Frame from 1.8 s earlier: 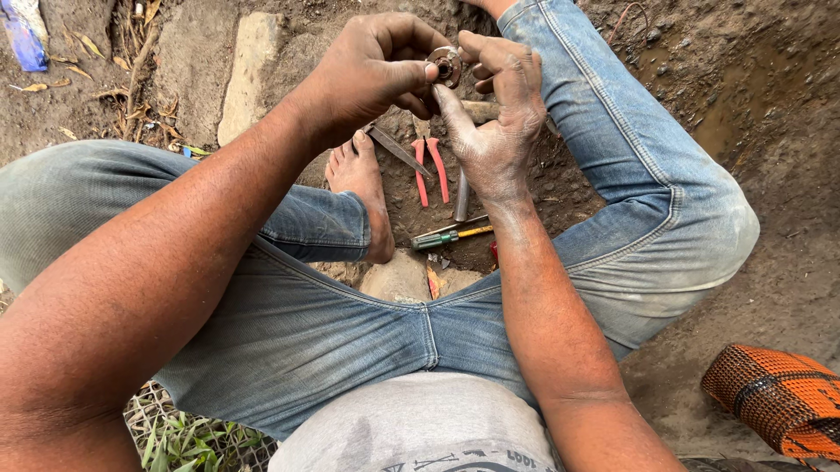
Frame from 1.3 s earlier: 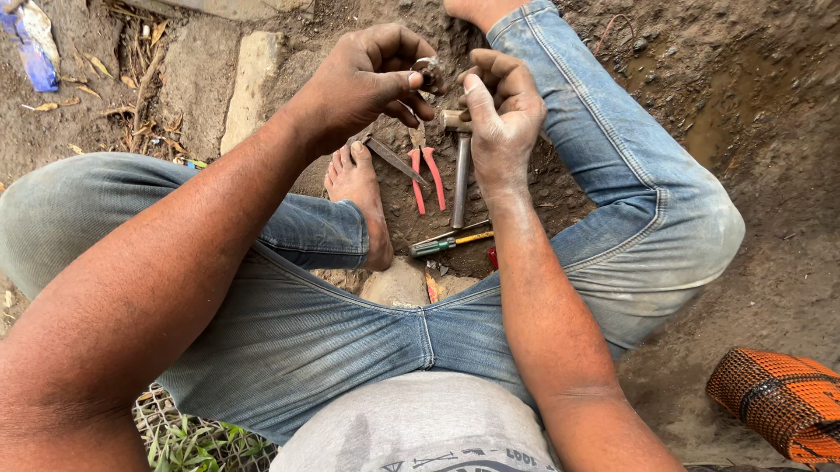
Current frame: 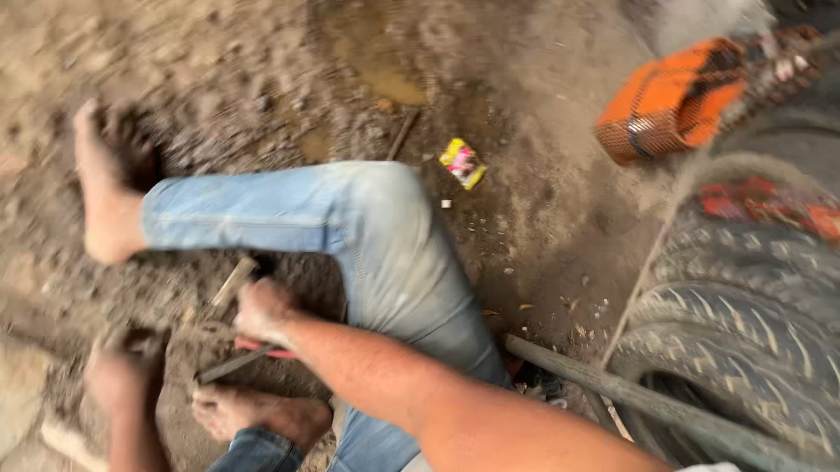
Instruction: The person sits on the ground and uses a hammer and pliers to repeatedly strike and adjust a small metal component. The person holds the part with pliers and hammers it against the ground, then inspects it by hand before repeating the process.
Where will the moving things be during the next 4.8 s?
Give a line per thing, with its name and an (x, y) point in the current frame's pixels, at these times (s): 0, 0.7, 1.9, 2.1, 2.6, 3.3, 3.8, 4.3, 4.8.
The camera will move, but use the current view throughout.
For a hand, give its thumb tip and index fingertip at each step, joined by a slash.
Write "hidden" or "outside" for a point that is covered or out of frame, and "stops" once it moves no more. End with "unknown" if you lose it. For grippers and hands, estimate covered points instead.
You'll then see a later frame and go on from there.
small round metal component: (144, 346) (178, 299) (189, 287) (191, 283) (190, 283) (195, 282) (191, 284) (192, 281) hidden
steel-handled hammer: (249, 288) (266, 276) (203, 296) (197, 276) (185, 277) (183, 289) (203, 292) (194, 303) (188, 313)
left hand: (167, 323)/(150, 327) (185, 302)/(166, 298) (187, 297)/(180, 289) (187, 295)/(181, 286) (182, 297)/(183, 286) (186, 297)/(189, 285) (192, 295)/(180, 285) (180, 293)/(185, 283) (185, 292)/(189, 285)
right hand: (241, 330)/(248, 330) (242, 291)/(255, 278) (172, 310)/(191, 301) (170, 296)/(192, 291) (161, 300)/(184, 292) (162, 307)/(183, 299) (185, 310)/(205, 302) (171, 314)/(186, 298) (169, 317)/(180, 300)

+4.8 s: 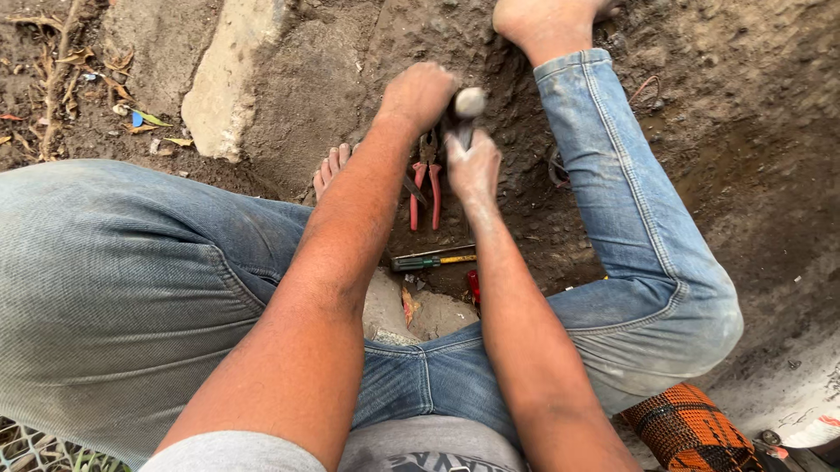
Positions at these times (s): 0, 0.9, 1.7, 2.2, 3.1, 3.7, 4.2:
steel-handled hammer: (465, 128) (471, 178) stops
left hand: (443, 89)/(448, 90) (441, 74)/(447, 61) (232, 73)/(224, 2) (336, 215)/(335, 181) (342, 192)/(331, 127) (357, 129)/(353, 87) (503, 164)/(525, 118)
right hand: (455, 110)/(465, 110) (469, 114)/(484, 105) (592, 276)/(589, 278) (595, 130)/(599, 134) (599, 201)/(599, 200) (673, 264)/(678, 261) (790, 337)/(818, 319)

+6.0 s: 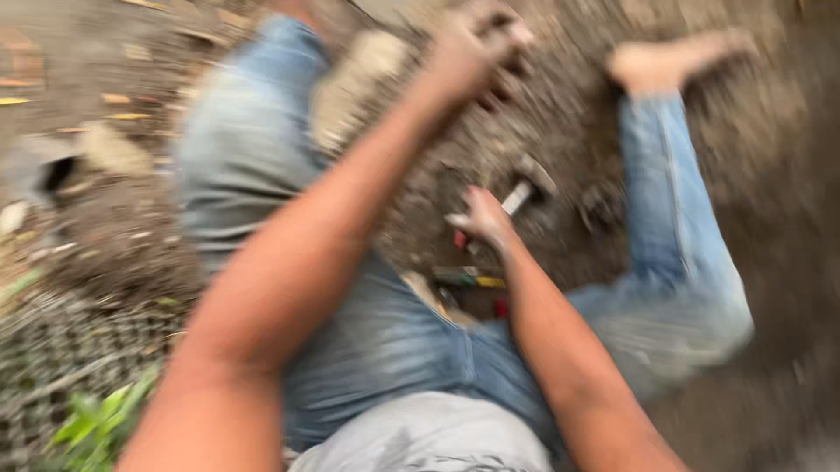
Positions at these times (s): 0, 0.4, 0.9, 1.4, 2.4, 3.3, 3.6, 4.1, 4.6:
small round metal component: hidden (525, 52) (525, 40) (524, 45) (546, 74) (500, 148) stops
steel-handled hammer: (517, 197) (517, 197) (517, 197) (517, 197) (517, 197) (527, 199) (551, 155) (517, 167) (647, 154)
red-handled pliers: (463, 231) (463, 231) (521, 158) (500, 160) (515, 135) (453, 155) (457, 157) (471, 156) (474, 157)
left hand: (523, 39)/(517, 31) (525, 28)/(531, 22) (516, 19)/(531, 16) (519, 28)/(537, 20) (509, 172)/(491, 150) (459, 162)/(437, 144) (467, 166)/(438, 152) (464, 167)/(439, 155) (471, 164)/(446, 154)
right hand: (443, 209)/(458, 197) (462, 191)/(497, 186) (510, 153)/(512, 144) (489, 190)/(468, 184) (464, 173)/(479, 160) (501, 205)/(518, 211) (519, 162)/(525, 172) (499, 175)/(505, 181) (580, 138)/(573, 157)

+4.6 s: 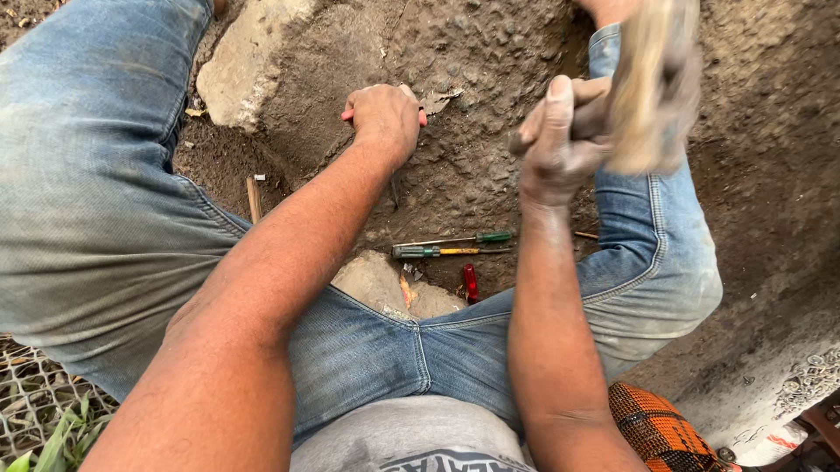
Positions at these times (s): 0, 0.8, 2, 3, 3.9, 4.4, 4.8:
steel-handled hammer: (617, 108) (545, 105) (610, 54) (460, 120) (489, 120) (475, 109) (468, 106)
red-handled pliers: (420, 110) (426, 106) (431, 103) (368, 112) (377, 132) stops
left hand: (417, 119)/(387, 107) (420, 122)/(391, 118) (417, 123)/(398, 118) (396, 129)/(386, 122) (485, 118)/(480, 114) outside unknown
right hand: (538, 88)/(531, 112) (515, 108)/(533, 108) (531, 84)/(537, 111) (443, 151)/(446, 165) (449, 122)/(462, 130) (447, 137)/(451, 139) (435, 142)/(442, 144)

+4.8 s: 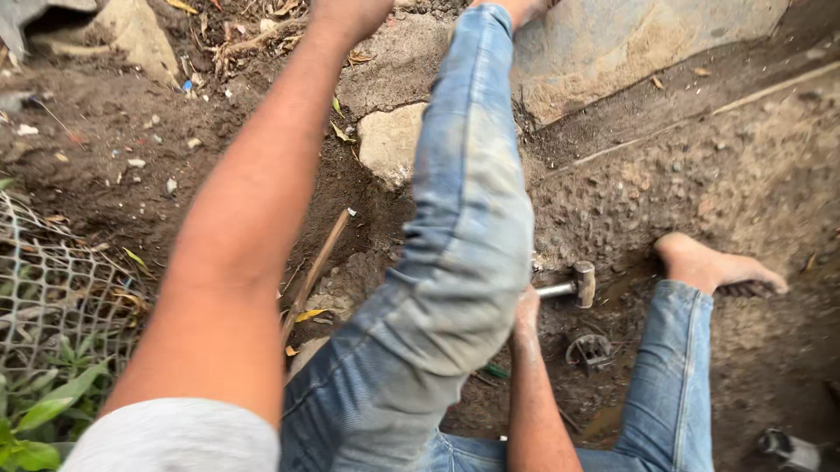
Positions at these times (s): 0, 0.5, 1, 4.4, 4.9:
steel-handled hammer: (562, 288) hidden hidden (538, 296) (538, 296)
right hand: (496, 275)/(497, 277) (501, 282)/(502, 285) (516, 279)/(517, 284) (551, 104)/(562, 98) (557, 120)/(564, 119)

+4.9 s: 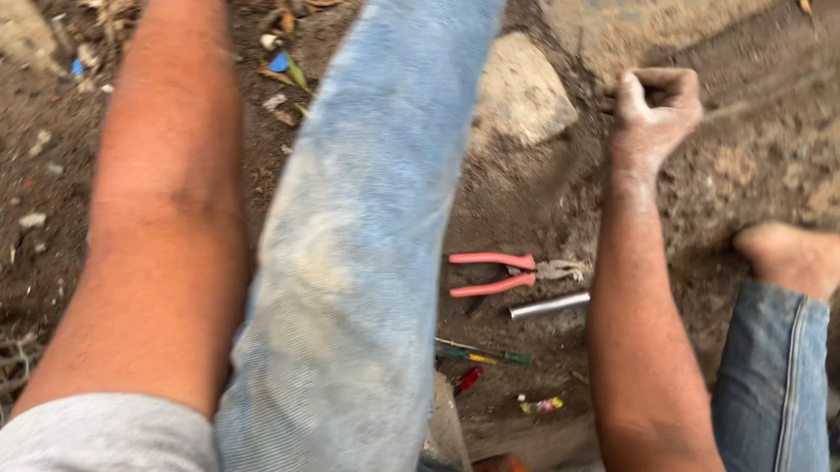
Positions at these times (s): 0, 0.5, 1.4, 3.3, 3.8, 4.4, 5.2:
small round metal component: (580, 271) (580, 271) (580, 271) (580, 271) (580, 271) (607, 320) hidden
right hand: (631, 76)/(643, 75) (638, 224)/(639, 211) (561, 463)/(518, 463) outside outside (699, 462)/(712, 427) (483, 235)/(474, 242)

